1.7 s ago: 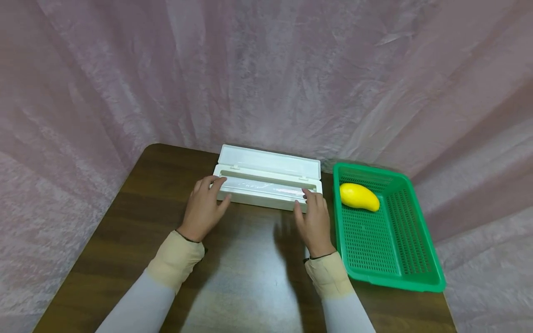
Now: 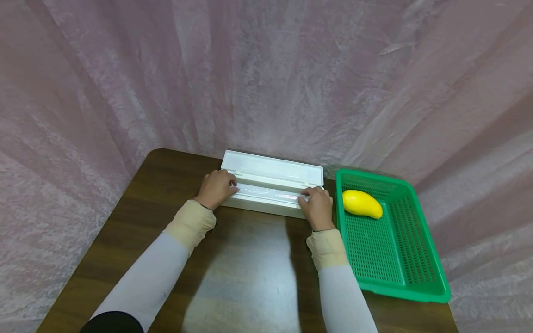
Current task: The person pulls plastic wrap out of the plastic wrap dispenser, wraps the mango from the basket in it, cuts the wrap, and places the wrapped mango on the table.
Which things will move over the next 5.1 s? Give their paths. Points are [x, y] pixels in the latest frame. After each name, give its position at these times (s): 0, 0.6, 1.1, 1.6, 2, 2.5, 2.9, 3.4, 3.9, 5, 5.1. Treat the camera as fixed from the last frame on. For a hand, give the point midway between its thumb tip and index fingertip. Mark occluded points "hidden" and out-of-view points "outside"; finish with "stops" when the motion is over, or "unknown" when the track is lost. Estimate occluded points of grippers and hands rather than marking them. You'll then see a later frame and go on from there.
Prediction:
right hand: [298, 195] [297, 196] [298, 195] [299, 194] [300, 194] [301, 192] [303, 191] [304, 190] [307, 190] [312, 191] [312, 191]

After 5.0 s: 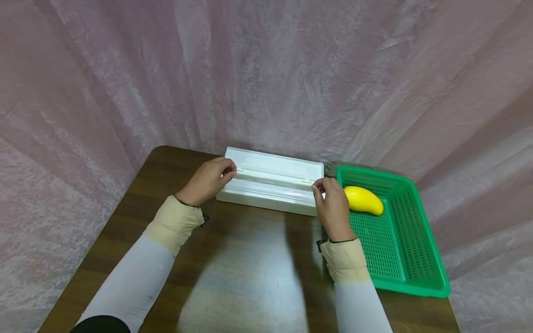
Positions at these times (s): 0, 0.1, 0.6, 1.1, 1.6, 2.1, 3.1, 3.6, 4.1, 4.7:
clear plastic wrap sheet: [273, 185] [273, 185] [273, 187] [274, 190] [274, 191] [274, 192] [273, 197] [274, 195] [269, 205] [273, 206]
left hand: [234, 174] [233, 175] [233, 178] [232, 183] [232, 182] [231, 182] [227, 191] [228, 182] unknown
right hand: [311, 186] [311, 187] [313, 191] [315, 197] [317, 197] [318, 197] [318, 205] stops

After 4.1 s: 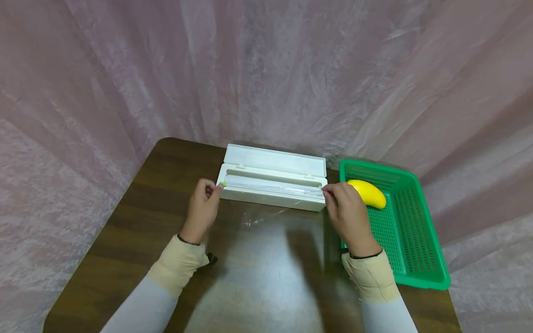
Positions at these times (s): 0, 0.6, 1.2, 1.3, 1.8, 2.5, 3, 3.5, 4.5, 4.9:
clear plastic wrap sheet: [272, 197] [275, 197] [278, 200] [278, 201] [278, 201] [277, 185] [279, 178] [279, 174] [271, 212] [270, 223]
right hand: [321, 192] [319, 194] [321, 193] [321, 194] [322, 192] [323, 189] [329, 181] [331, 176] [326, 228] [319, 250]

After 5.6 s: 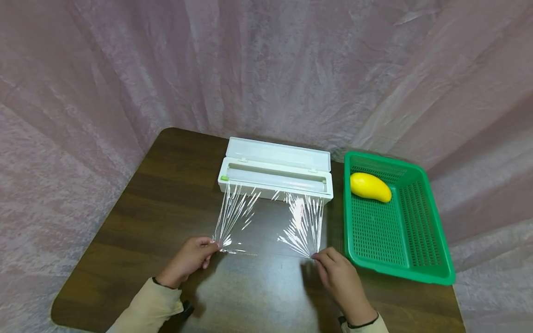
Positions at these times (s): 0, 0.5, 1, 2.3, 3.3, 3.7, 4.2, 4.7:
left hand: [217, 249] [216, 248] [215, 244] [210, 251] [211, 244] [218, 241] [222, 237] [230, 230]
right hand: [310, 257] [308, 258] [307, 258] [308, 269] [367, 207] [368, 193] stops

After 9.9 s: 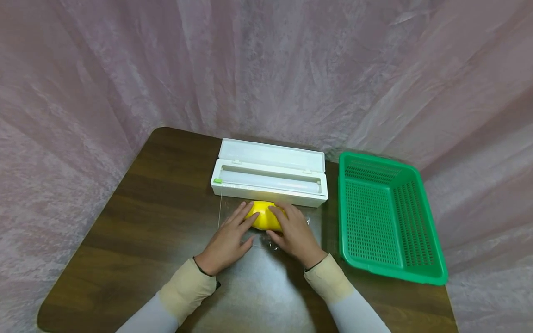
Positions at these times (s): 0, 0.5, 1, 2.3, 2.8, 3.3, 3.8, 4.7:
clear plastic wrap sheet: [265, 228] [266, 226] [267, 226] [266, 225] [266, 223] [266, 219] [269, 214] [269, 211]
left hand: [254, 225] [230, 236] [225, 235] [218, 234] [218, 232] [219, 226] [221, 218] [224, 206]
right hand: [266, 220] [290, 244] [302, 248] [299, 247] [304, 244] [306, 236] [309, 228] [308, 217]

